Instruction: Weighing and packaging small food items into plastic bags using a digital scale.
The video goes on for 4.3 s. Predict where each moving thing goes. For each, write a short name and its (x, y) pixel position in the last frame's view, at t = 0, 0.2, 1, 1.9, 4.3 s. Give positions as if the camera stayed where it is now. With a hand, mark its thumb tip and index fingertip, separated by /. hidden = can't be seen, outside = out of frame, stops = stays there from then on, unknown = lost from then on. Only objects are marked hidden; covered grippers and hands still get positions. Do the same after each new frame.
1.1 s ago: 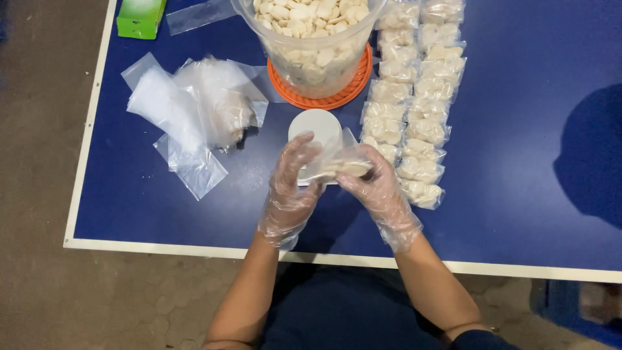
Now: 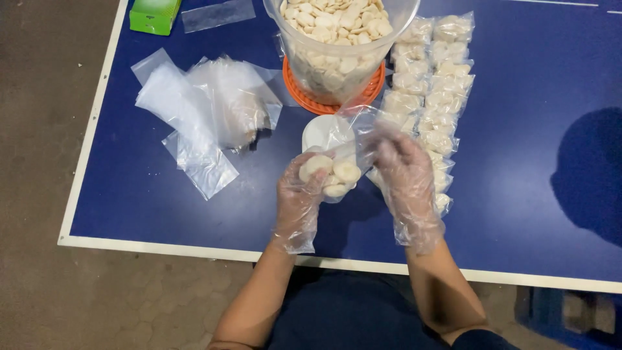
clear plastic bag of pale food slices: (335, 167) (331, 169) (327, 158) (300, 152) (331, 169)
round pale food slice: (347, 171) (349, 172) (361, 131) (366, 31) hidden
left hand: (328, 168)/(319, 154) (333, 171)/(319, 154) (332, 165)/(316, 151) (300, 157)/(288, 143) (312, 164)/(314, 161)
right hand: (372, 148)/(373, 137) (335, 182)/(348, 164) (341, 142)/(348, 138) (345, 44)/(347, 32) (347, 187)/(351, 173)

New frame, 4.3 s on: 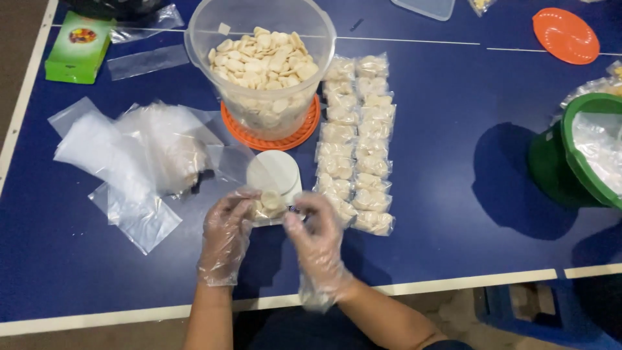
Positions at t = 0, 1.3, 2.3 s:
clear plastic bag of pale food slices: (269, 205) (287, 195) (280, 191)
left hand: (251, 201)/(253, 198) (279, 193)/(277, 188) (268, 189)/(264, 182)
right hand: (284, 222)/(288, 207) (296, 195)/(306, 167) (280, 201)/(275, 187)

